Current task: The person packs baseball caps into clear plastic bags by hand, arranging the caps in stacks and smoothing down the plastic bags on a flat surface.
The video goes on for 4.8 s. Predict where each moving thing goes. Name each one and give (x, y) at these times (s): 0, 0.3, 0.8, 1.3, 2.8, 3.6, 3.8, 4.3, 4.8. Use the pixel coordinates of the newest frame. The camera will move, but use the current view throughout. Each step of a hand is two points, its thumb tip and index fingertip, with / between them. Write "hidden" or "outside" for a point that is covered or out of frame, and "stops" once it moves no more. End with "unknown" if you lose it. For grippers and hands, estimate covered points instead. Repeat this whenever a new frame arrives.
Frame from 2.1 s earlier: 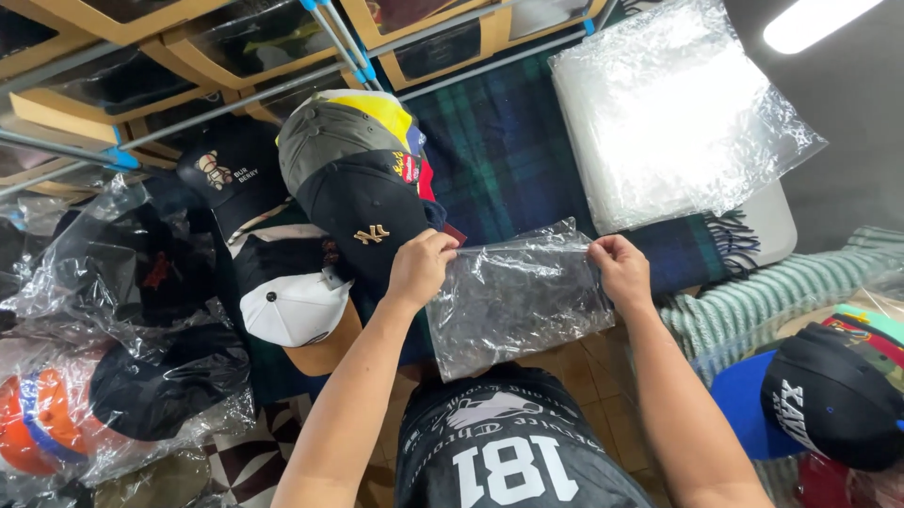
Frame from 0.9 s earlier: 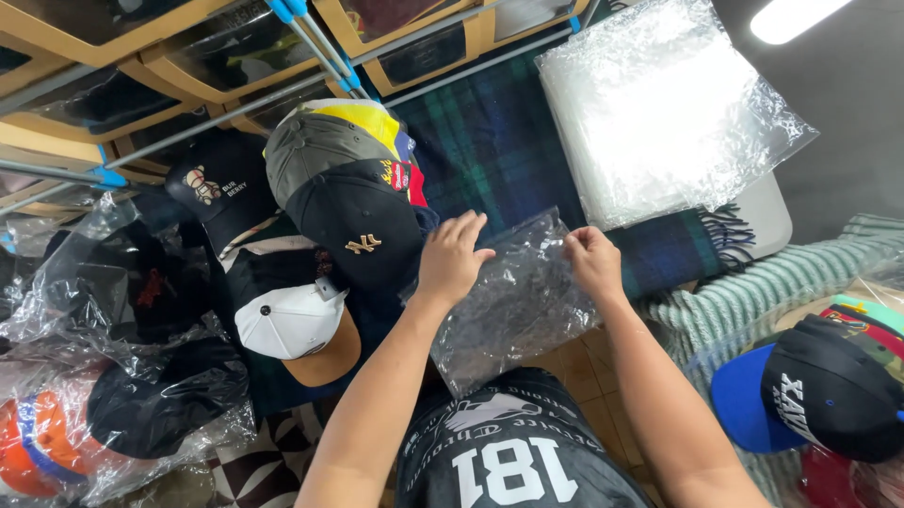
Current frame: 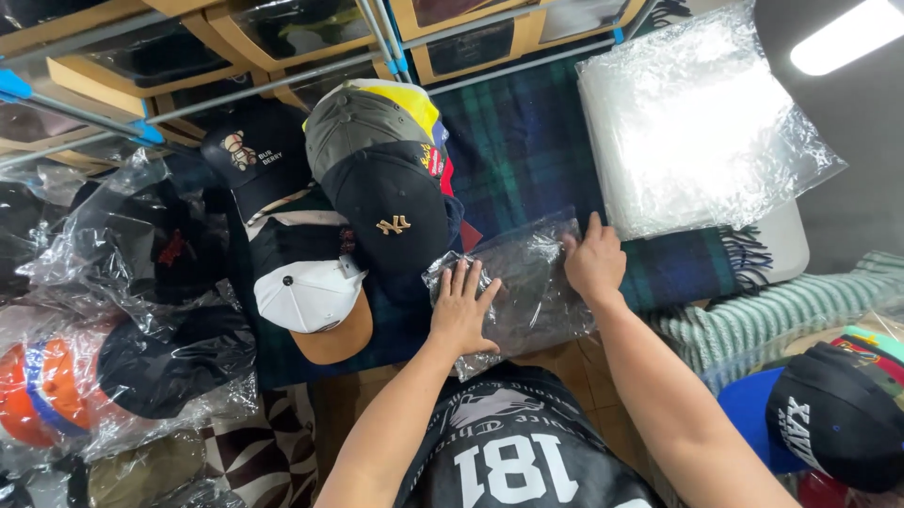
clear plastic bag: (514, 292) (513, 297) (512, 304) (508, 304) (657, 140) (675, 137) (689, 126) (689, 126) hidden
bagged black cap with red logo: (153, 247) (153, 247) (153, 247) (153, 247) (153, 247) (153, 247) (153, 247) (153, 247) (128, 213)
left hand: (497, 355)/(499, 280) (490, 357)/(504, 286) (490, 357)/(501, 284) (446, 331)/(416, 294) (696, 166)/(624, 126) (665, 151)/(604, 154) (654, 172)/(594, 165) (388, 286)/(384, 273) (112, 251)/(54, 235)
right hand: (566, 239)/(596, 215) (515, 295)/(528, 244) (510, 292)/(524, 245) (547, 312)/(574, 301) (778, 116)/(810, 113) (771, 142)/(765, 143) (778, 122)/(822, 93) (527, 278)/(528, 270) (425, 306)/(447, 281)

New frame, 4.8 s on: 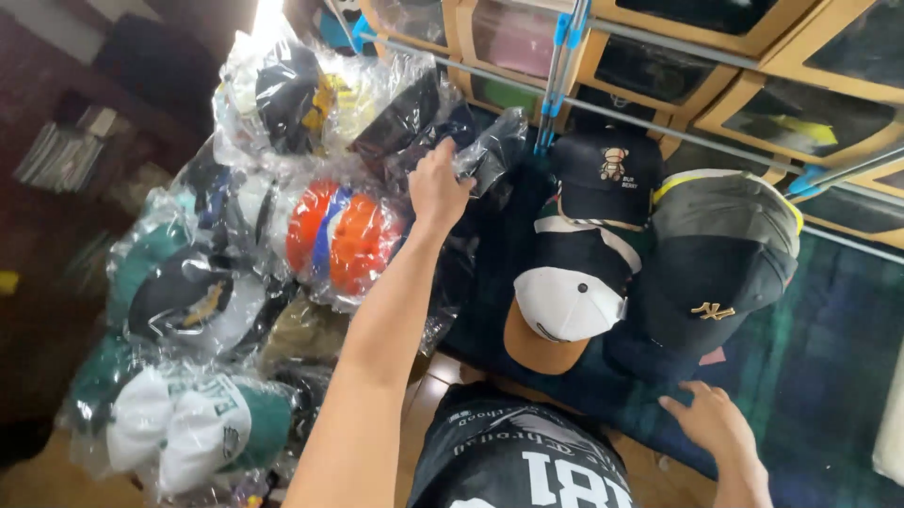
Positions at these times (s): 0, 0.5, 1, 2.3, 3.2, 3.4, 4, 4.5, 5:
olive green baseball cap: hidden hidden hidden (381, 86) (381, 86) (410, 100) (400, 79) (705, 282) outside
clear plastic bag: hidden hidden hidden (379, 77) (379, 77) (409, 91) (408, 76) (711, 292) outside
bagged black cap with red logo: (480, 155) (509, 192) (493, 178) (526, 186) (517, 178) (511, 182) (501, 181) (493, 180) (493, 180)
bagged dark blue cap: (445, 134) (445, 134) (449, 140) (489, 145) (467, 153) stops
bagged black cap with orange logo: (400, 116) (400, 116) (400, 116) (436, 140) stops
left hand: (472, 181)/(451, 145) (485, 244)/(487, 235) (454, 179)/(425, 124) (414, 145)/(415, 128) (436, 143)/(414, 90) (429, 146)/(390, 97) (366, 120)/(350, 81) (634, 317)/(643, 307) (866, 453)/(891, 450)
right hand: (664, 394)/(684, 384) (556, 343)/(562, 332) (466, 289)/(468, 242) (494, 237)/(522, 223) (472, 258)/(494, 228) (467, 259)/(490, 226) (530, 209)/(555, 151) (734, 387)/(743, 342) outside

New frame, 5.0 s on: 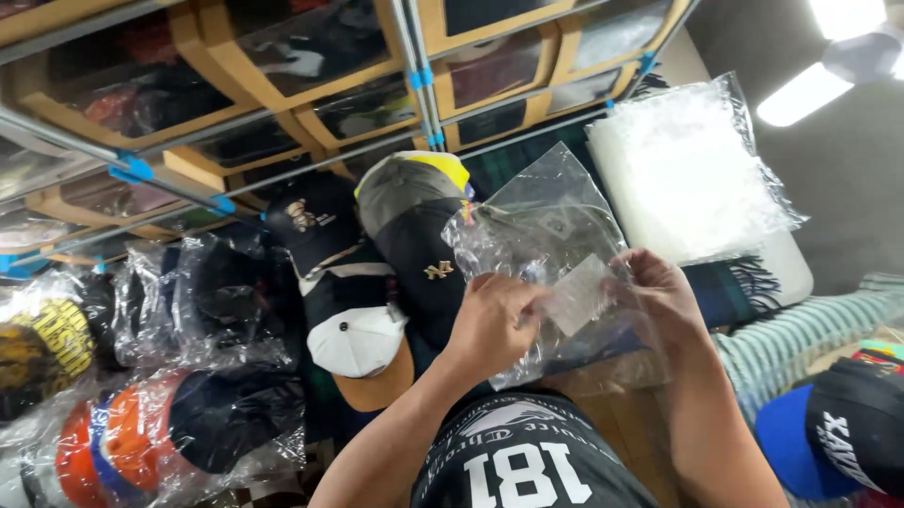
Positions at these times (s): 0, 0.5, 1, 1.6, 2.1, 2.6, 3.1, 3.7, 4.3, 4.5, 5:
olive green baseball cap: (551, 275) (660, 266) (653, 288) (599, 306) (574, 303) (396, 373) (313, 346) (314, 216) (314, 225) stops
clear plastic bag: (554, 265) (609, 275) (577, 318) (515, 347) (493, 338) (576, 280) (551, 245) (567, 256) (599, 235) (603, 261) (561, 280)
left hand: (543, 313)/(549, 300) (452, 348)/(442, 336) (463, 334)/(381, 270) (504, 353)/(529, 317) (509, 320)/(501, 258) (315, 387)/(328, 361) (224, 356)/(222, 342) (371, 249)/(345, 237) (491, 212)/(428, 173) (549, 317)/(519, 266) (540, 366)/(534, 307)
right hand: (608, 285)/(614, 266) (711, 281)/(728, 265) (703, 308)/(721, 293) (664, 310)/(676, 297) (666, 302)/(675, 295) (697, 269)/(711, 255) (693, 244)/(704, 228) (725, 260)/(737, 245) (644, 354)/(656, 316) (586, 406)/(585, 361) (596, 339)/(586, 296)

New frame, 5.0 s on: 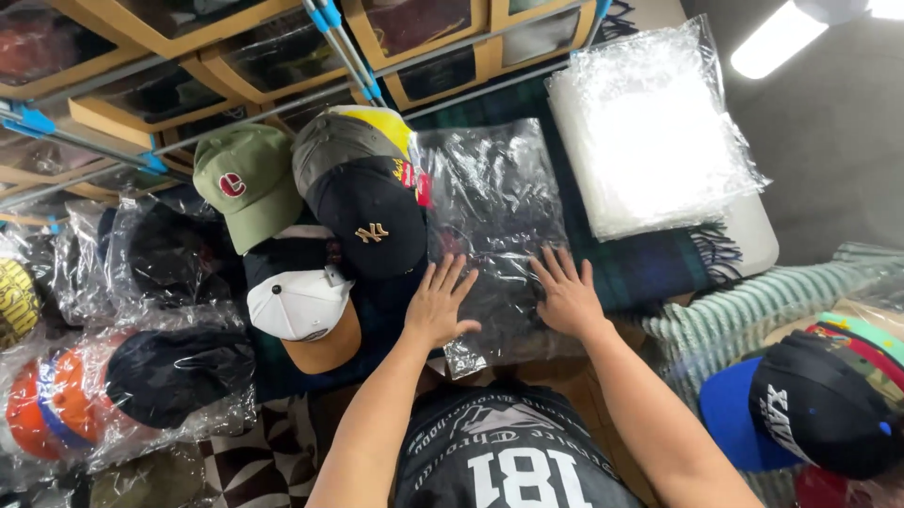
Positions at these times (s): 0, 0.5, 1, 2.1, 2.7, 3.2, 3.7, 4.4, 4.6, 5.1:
clear plastic bag: (497, 243) (517, 260) (514, 278) (514, 277) (513, 279) (510, 282) (624, 161) (652, 131) (655, 134) (636, 145)
left hand: (480, 331)/(476, 271) (436, 372)/(465, 313) (442, 311)/(455, 320) (489, 322)/(493, 257) (491, 320)/(483, 253) (477, 340)/(462, 289) (448, 346)/(444, 304) stops
right hand: (540, 305)/(533, 260) (598, 296)/(571, 282) (588, 302)/(572, 290) (518, 285)/(507, 239) (509, 270)/(513, 226) (548, 275)/(578, 274) (670, 214)/(689, 222) (681, 156)/(746, 135) (598, 137)/(638, 102) (600, 161)/(635, 105)

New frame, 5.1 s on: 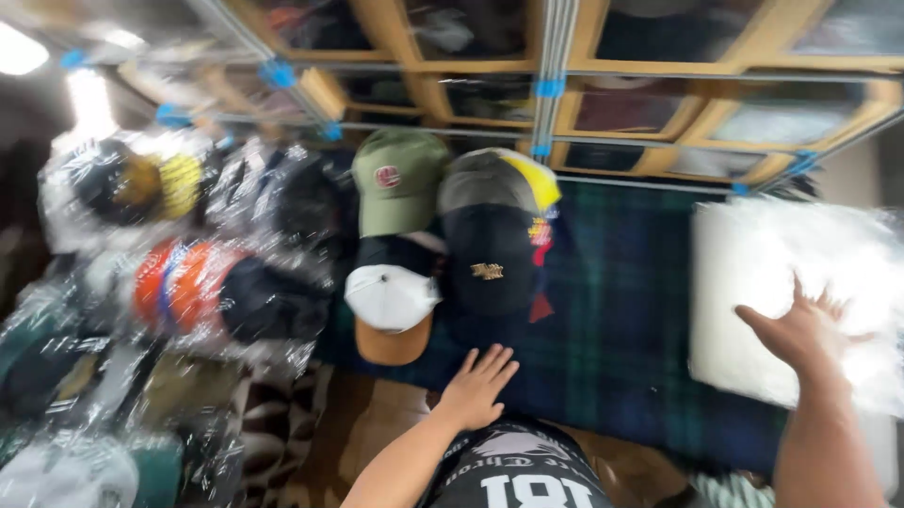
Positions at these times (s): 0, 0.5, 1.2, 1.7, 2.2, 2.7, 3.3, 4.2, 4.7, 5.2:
navy blue baseball cap: (271, 301) (271, 301) (267, 281) (234, 299) (214, 302) (200, 282) (288, 295) (636, 330) (628, 326) (484, 332)
clear plastic bag: (271, 313) (271, 313) (257, 284) (222, 309) (202, 312) (178, 269) (258, 278) (572, 323) (549, 330) (396, 317)
left hand: (502, 403)/(516, 362) (472, 377)/(481, 358) (276, 308)/(257, 285) (171, 289)/(168, 270) (140, 296)/(139, 279) (114, 316)/(69, 274) (216, 275)/(168, 221) (308, 287)/(346, 299) (306, 324)/(398, 320) (321, 398)/(347, 389)
right hand: (735, 308)/(796, 270) (542, 346)/(578, 311) (347, 325)/(349, 312) (251, 312)/(266, 276) (235, 336)/(250, 291) (224, 282)/(245, 285) (303, 289)/(311, 313) (751, 356)/(742, 366) (756, 367)/(751, 385) (578, 362)/(588, 358)

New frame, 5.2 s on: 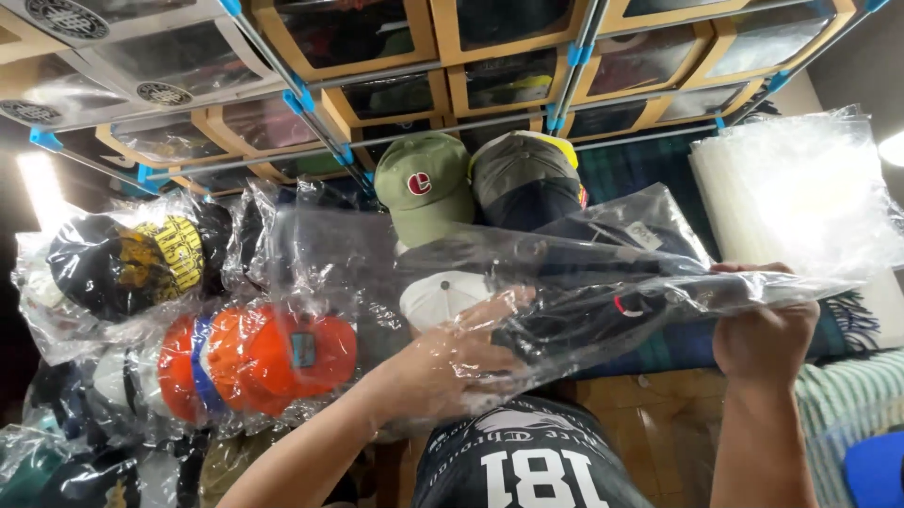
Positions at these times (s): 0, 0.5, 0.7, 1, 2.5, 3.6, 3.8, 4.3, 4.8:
navy blue baseball cap: (614, 282) (427, 329) (378, 308) (385, 227) (438, 193) stops
clear plastic bag: (523, 296) (488, 326) (578, 304) (665, 318) (652, 293) (667, 286) (658, 300) (639, 308) (661, 309)
left hand: (500, 391)/(529, 371) (400, 376)/(394, 357) (322, 318)/(317, 298) (352, 214)/(370, 199) (594, 330)/(586, 293) (632, 388)/(616, 320) (613, 362)/(601, 363) (594, 356)/(577, 329) (631, 374)/(622, 311)
right hand: (716, 279)/(727, 271) (652, 318)/(648, 312) (717, 334)/(720, 329) (825, 389)/(824, 383) (706, 338)/(706, 309) (714, 337)/(713, 344) (714, 334)/(713, 346) (708, 339)/(710, 343) (685, 325)/(681, 279)

